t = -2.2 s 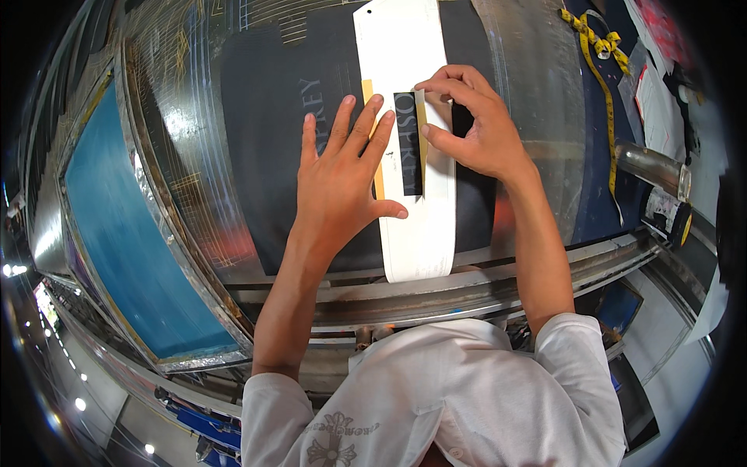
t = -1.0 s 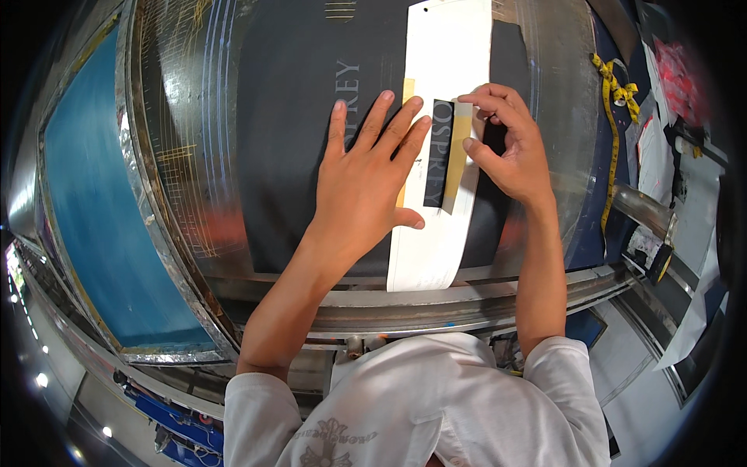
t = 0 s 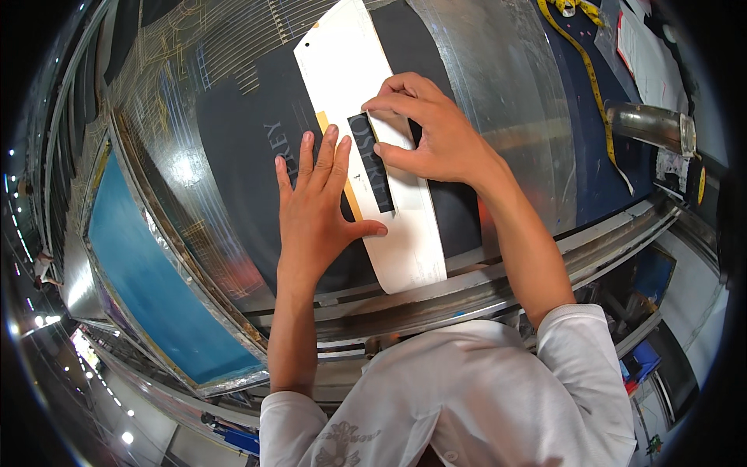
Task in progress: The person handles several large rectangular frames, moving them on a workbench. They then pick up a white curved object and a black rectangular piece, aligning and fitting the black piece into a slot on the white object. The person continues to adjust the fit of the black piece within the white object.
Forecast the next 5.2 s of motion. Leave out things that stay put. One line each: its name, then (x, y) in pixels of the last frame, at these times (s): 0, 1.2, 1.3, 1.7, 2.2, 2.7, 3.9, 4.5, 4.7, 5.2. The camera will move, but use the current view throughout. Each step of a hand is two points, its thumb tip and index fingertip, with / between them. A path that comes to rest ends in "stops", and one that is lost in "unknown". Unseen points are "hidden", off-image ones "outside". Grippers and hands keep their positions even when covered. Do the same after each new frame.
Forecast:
left hand: (381, 235)/(345, 140) (382, 237)/(345, 142) (382, 238)/(345, 143) (380, 229)/(346, 136) (384, 230)/(345, 135) (385, 231)/(346, 135) (377, 199)/(354, 143) (377, 201)/(353, 139) (380, 197)/(357, 134) (382, 175)/(358, 137)
right hand: (388, 147)/(373, 110) (386, 149)/(371, 111) (386, 149)/(371, 112) (383, 151)/(372, 116) (401, 184)/(382, 158) (393, 194)/(379, 160) (409, 183)/(399, 149) (491, 212)/(490, 194) (492, 215)/(493, 197) (410, 203)/(403, 195)

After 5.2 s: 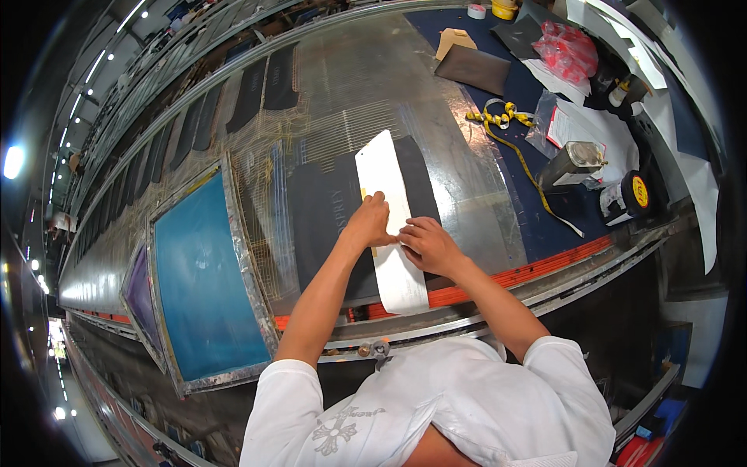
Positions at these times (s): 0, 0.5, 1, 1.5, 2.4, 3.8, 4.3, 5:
left hand: (393, 237)/(381, 213) (389, 224)/(385, 205) (390, 240)/(388, 208) (391, 243)/(388, 213) (391, 241)/(390, 205) (391, 242)/(389, 207) (391, 242)/(388, 208) (334, 208)/(331, 195)
right hand: (406, 248)/(401, 239) (405, 247)/(401, 238) (402, 192)/(390, 180) (354, 142)/(353, 122) (409, 188)/(403, 177) (407, 294)/(389, 283) (409, 290)/(411, 280) (405, 283)/(404, 274)

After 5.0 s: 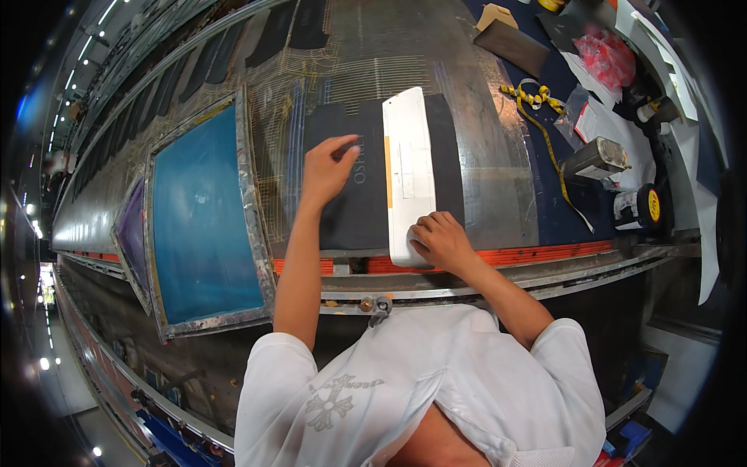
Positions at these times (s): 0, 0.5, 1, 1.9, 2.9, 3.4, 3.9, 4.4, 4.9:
large blue screen-printing frame: (203, 217) (203, 217) (207, 218) (357, 125) (386, 154) (387, 152) (386, 155) stops
left hand: (356, 150)/(354, 137) (204, 257)/(199, 249) (164, 304)/(150, 309) (258, 217)/(252, 213) (297, 234)/(279, 230) (296, 234)/(281, 229) (297, 238)/(282, 228) stops
right hand: (415, 241)/(416, 232) (400, 236)/(399, 227) (255, 260)/(278, 248) (470, 189)/(494, 157) (486, 225)/(506, 195) (484, 225)/(503, 195) (486, 228)/(503, 197) (486, 231)/(504, 198) unknown

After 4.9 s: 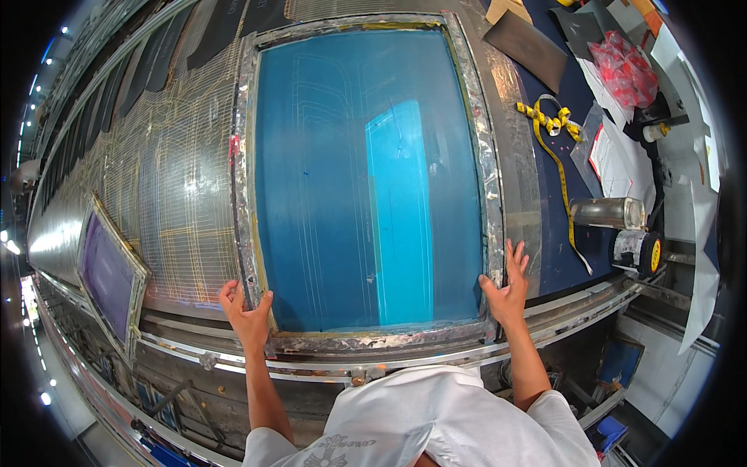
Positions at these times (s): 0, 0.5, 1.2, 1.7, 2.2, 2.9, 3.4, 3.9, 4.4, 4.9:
left hand: (269, 294)/(248, 280) (271, 293)/(250, 280) (269, 284)/(246, 275) (264, 277)/(243, 271) (268, 280)/(235, 270) (268, 283)/(245, 273) stops

